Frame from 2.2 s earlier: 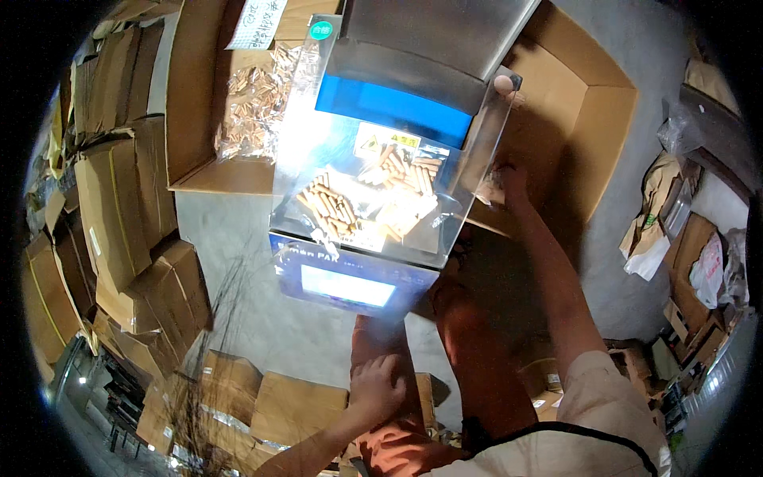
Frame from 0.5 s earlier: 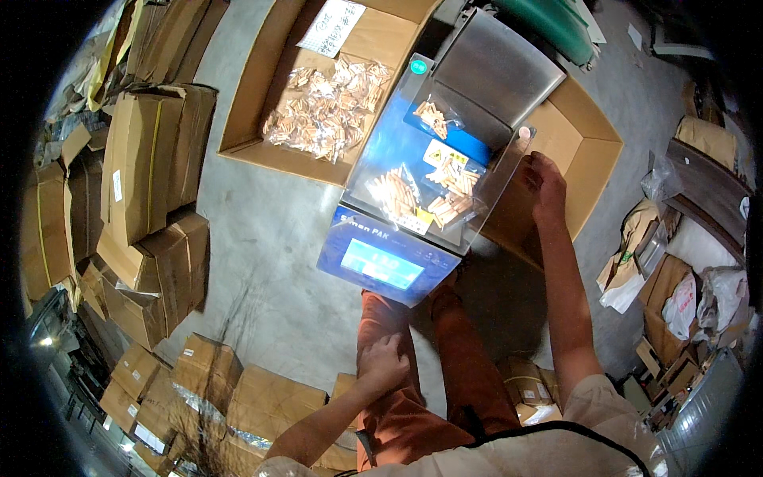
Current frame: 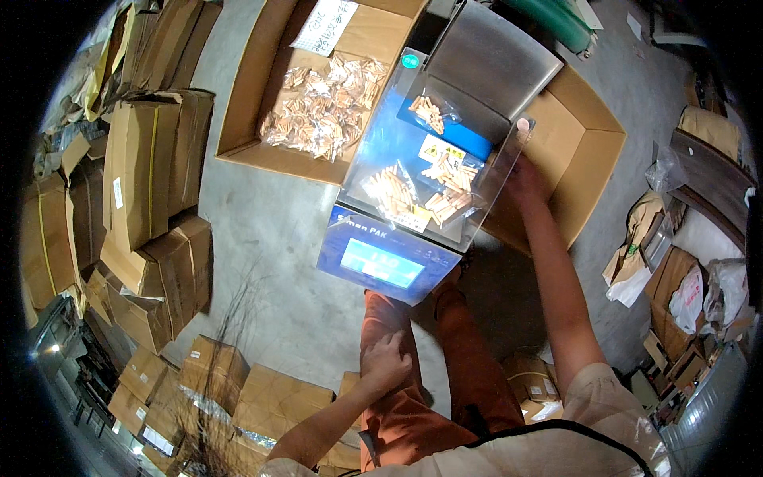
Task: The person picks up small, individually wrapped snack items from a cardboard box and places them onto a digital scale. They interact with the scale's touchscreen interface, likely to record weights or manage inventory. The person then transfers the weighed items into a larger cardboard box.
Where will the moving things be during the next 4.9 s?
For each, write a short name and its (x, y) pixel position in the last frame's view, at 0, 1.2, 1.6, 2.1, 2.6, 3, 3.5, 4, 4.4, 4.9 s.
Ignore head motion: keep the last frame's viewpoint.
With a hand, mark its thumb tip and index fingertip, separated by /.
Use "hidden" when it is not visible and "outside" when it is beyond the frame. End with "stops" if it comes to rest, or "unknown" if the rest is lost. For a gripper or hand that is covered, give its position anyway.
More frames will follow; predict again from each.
clear bag of wooden dowels: hidden hidden hidden hidden (494, 198) (484, 197) (496, 194) (488, 144) (431, 118) (431, 118)
clear bag of wooden dowels: hidden hidden hidden hidden (502, 230) (496, 228) (499, 224) (528, 233) (528, 211) (508, 210)
left hand: (409, 355)/(398, 332) (399, 341)/(394, 316) (397, 344)/(394, 321) (403, 357)/(390, 329) (400, 364)/(398, 353) (403, 364)/(399, 348) (407, 365)/(403, 353) (405, 356)/(402, 335) (406, 358)/(401, 342) (408, 360)/(404, 348)
right hand: (511, 152)/(505, 151) (532, 149)/(533, 142) (512, 179)/(515, 171) (483, 195)/(486, 168) (505, 188)/(499, 185) (496, 184)/(490, 190) (506, 183)/(502, 189) (516, 167)/(501, 168) (527, 160)/(519, 165) (509, 157)/(501, 166)

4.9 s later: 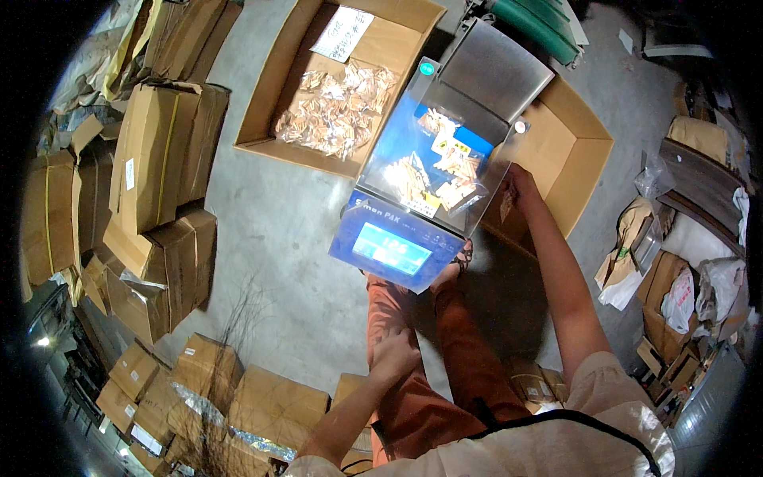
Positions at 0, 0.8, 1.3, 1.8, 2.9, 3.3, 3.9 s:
clear bag of wooden dowels: (507, 205) (505, 211) (512, 238) (395, 284) (268, 254) hidden hidden
clear bag of wooden dowels: hidden (500, 190) (491, 172) (341, 201) (267, 213) (263, 227) (258, 221)
left hand: (412, 349)/(407, 338) (413, 349)/(409, 338) (404, 354)/(401, 338) (322, 219)/(327, 207) (259, 233)/(258, 215) (254, 237)/(256, 214) (256, 237)/(251, 201)
right hand: (507, 157)/(500, 166) (524, 174)/(519, 174) (526, 180)/(513, 178) (365, 199)/(364, 208) (270, 232)/(278, 199) (291, 246)/(299, 213) (293, 241)/(297, 204)

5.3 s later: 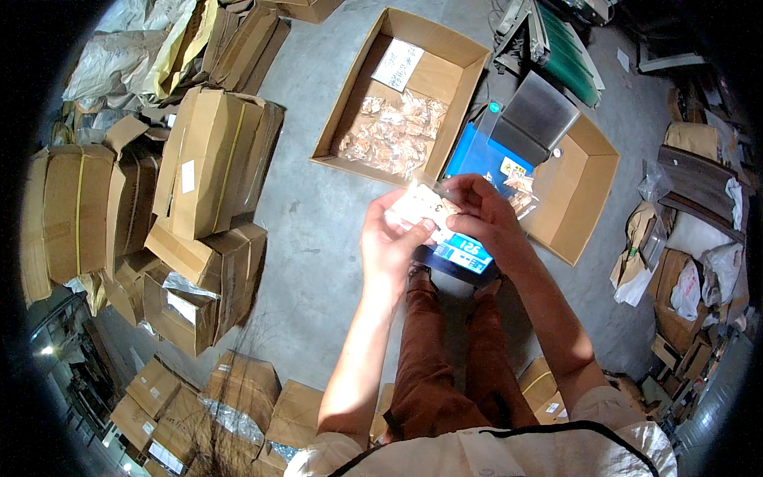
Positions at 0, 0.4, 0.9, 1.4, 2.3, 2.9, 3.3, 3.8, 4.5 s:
clear bag of wooden dowels: hidden hidden (444, 239) (449, 234) (449, 241) (450, 241) (451, 240) (456, 236) (462, 237)
clear bag of wooden dowels: (423, 209) (426, 211) (429, 210) (430, 205) (432, 208) (435, 207) (437, 208) (446, 204) (452, 203)
left hand: (431, 221)/(407, 194) (435, 222)/(411, 194) (435, 224)/(413, 196) (441, 221)/(420, 190) (440, 228)/(426, 193) (439, 227)/(427, 190) (439, 228)/(428, 191) (446, 231)/(440, 194) (452, 220)/(453, 198)
right hand: (453, 222)/(451, 190) (457, 223)/(449, 191) (461, 227)/(450, 191) (455, 213)/(450, 182) (462, 222)/(457, 220) (462, 218)/(460, 218) (463, 219)/(462, 222) (470, 214)/(466, 214) (476, 218)/(480, 224)

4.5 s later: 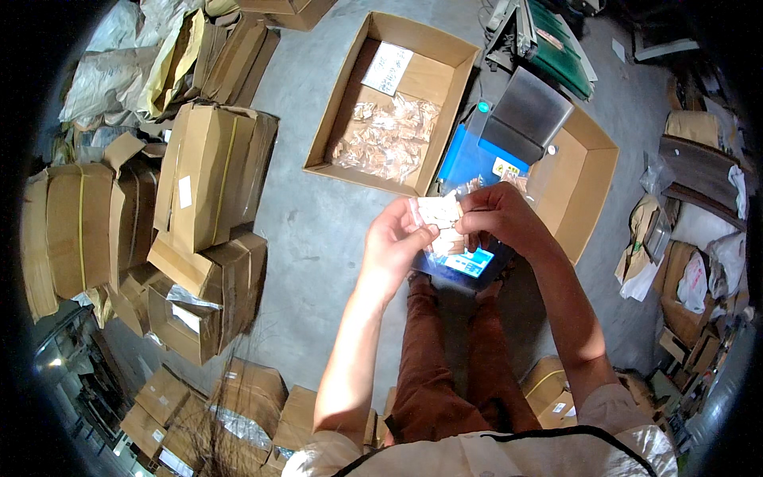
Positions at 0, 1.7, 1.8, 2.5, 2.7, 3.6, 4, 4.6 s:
clear bag of wooden dowels: (448, 244) (436, 250) (436, 250) (443, 249) (443, 248) (435, 237) (426, 239) (427, 243)
clear bag of wooden dowels: (436, 211) (424, 215) (424, 215) (432, 215) (432, 215) (425, 202) stops
left hand: (435, 229)/(437, 206) (424, 228)/(430, 215) (425, 228)/(431, 215) (435, 228)/(443, 215) (435, 228)/(442, 216) (429, 208)/(429, 194) (417, 211)/(424, 200) (419, 216)/(420, 205)
right hand: (462, 224)/(467, 231) (448, 229)/(455, 238) (449, 229)/(455, 238) (455, 225)/(459, 224) (455, 226)/(461, 224) (441, 219)/(453, 213) (435, 223)/(442, 216) (436, 223)/(438, 208)

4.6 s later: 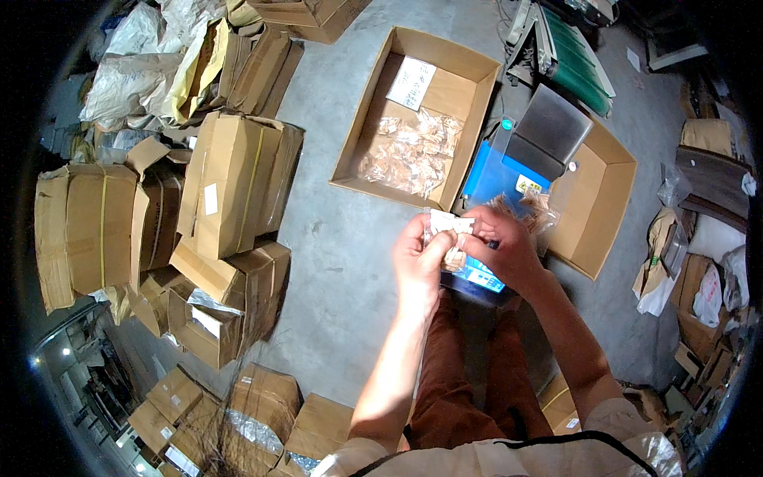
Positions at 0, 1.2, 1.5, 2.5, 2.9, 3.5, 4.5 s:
clear bag of wooden dowels: (454, 259) (467, 273) (489, 253) (554, 213) (554, 209) (562, 207) hidden
clear bag of wooden dowels: (451, 223) (471, 245) (499, 232) (505, 172) (505, 172) hidden hidden
left hand: (447, 233)/(448, 222) (471, 259)/(465, 249) (467, 255)/(464, 242) (495, 350)/(482, 339) (497, 341)/(485, 331) (493, 342)/(489, 338) (507, 324)/(505, 319)
right hand: (463, 240)/(464, 225) (477, 245)/(477, 234) (509, 228)/(507, 223) (558, 195)/(553, 198) (551, 185)/(545, 187) (576, 199)/(570, 195) (556, 217)/(552, 213)

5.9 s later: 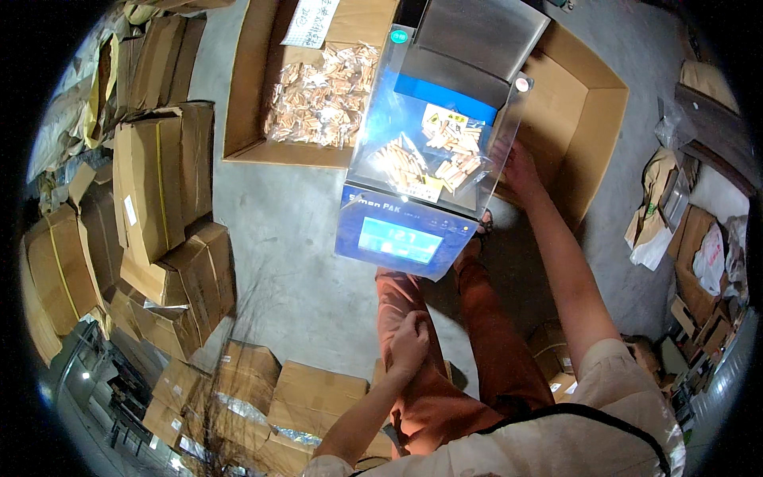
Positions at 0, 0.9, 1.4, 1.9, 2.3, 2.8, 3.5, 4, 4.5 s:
left hand: (423, 322)/(423, 318) (412, 318)/(404, 306) (390, 339)/(387, 322) (394, 348)/(379, 318) stops
right hand: (511, 138)/(500, 136) (500, 100)/(467, 98) (454, 238)/(453, 230) (438, 253)/(462, 243) (432, 254)/(456, 251) (429, 253)/(453, 251) stops

